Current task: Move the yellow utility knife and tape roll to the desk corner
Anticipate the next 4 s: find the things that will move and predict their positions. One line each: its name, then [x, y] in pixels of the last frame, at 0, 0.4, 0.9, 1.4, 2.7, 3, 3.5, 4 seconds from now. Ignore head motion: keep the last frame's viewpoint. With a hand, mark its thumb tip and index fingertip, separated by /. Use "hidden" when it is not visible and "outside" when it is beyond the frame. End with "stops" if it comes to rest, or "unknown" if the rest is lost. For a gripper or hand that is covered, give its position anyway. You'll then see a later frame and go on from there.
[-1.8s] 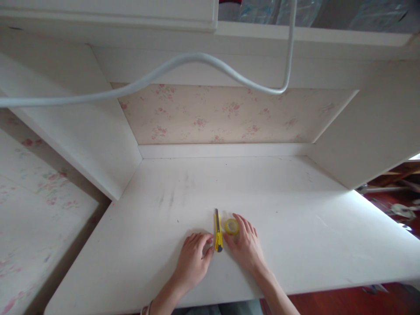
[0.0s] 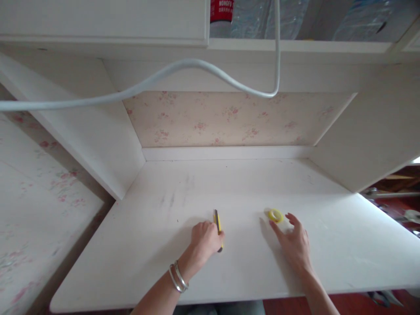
yellow utility knife: [219, 227] [259, 220] [265, 220] stops
left hand: [222, 231]/[215, 235] [263, 225]/[254, 226] [273, 224]/[259, 228] [216, 216]/[209, 227] [215, 221]/[218, 227] stops
right hand: [273, 223]/[287, 215] [295, 234]/[297, 231] [300, 236]/[296, 233] [233, 219]/[226, 222] [215, 223]/[215, 233] stops

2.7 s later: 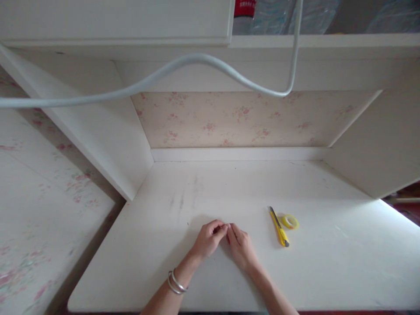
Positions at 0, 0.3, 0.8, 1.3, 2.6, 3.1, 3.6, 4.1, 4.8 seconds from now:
yellow utility knife: [279, 227] [279, 227] [279, 227] [279, 227] [279, 227] [279, 227] [279, 227] [276, 227] [218, 216]
left hand: [228, 226]/[230, 231] [228, 225]/[229, 232] [228, 226]/[230, 232] [228, 226]/[229, 232] [225, 225]/[228, 232] [225, 224]/[226, 234] [224, 224]/[226, 233] [225, 225]/[227, 233] [227, 230]/[222, 220]
right hand: [228, 227]/[227, 238] [228, 227]/[227, 238] [227, 228]/[227, 238] [228, 228]/[227, 238] [227, 228]/[225, 237] [227, 228]/[226, 238] [227, 228]/[226, 238] [272, 236]/[274, 226] [240, 229]/[238, 220]

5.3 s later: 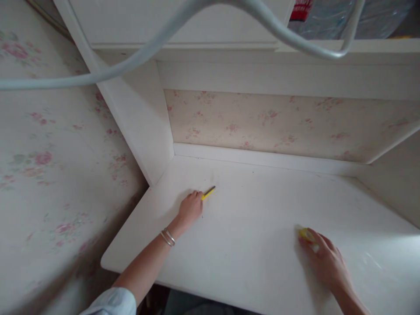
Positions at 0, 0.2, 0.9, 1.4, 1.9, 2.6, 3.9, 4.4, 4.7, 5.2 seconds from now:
yellow utility knife: [207, 194] [195, 185] [196, 171] stops
yellow tape roll: [306, 236] [306, 235] [233, 230] [202, 206] [189, 187] [187, 188] [190, 179] stops
yellow tape roll: [306, 234] [306, 232] [234, 227] [203, 203] [190, 185] [191, 170] [190, 165] stops
left hand: [200, 200]/[203, 197] [190, 191]/[192, 187] [234, 246]/[233, 220] [206, 212]/[206, 198] [192, 191]/[190, 181] [190, 171]/[189, 173] [189, 177]/[190, 169] [201, 188]/[204, 180] [241, 227]/[247, 222] [246, 233]/[253, 228]
right hand: [303, 240]/[305, 230] [302, 237]/[308, 228] [237, 233]/[235, 221] [246, 238]/[245, 229] [252, 249]/[249, 248] [251, 247]/[247, 247] [249, 246]/[246, 246] [248, 245]/[243, 245] [237, 236]/[229, 225] [235, 241]/[227, 225]

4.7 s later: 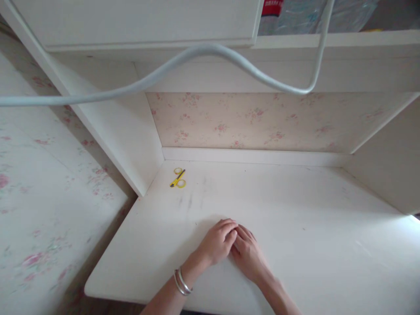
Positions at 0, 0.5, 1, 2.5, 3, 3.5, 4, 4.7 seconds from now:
left hand: [235, 232]/[241, 225] [241, 238]/[248, 231] stops

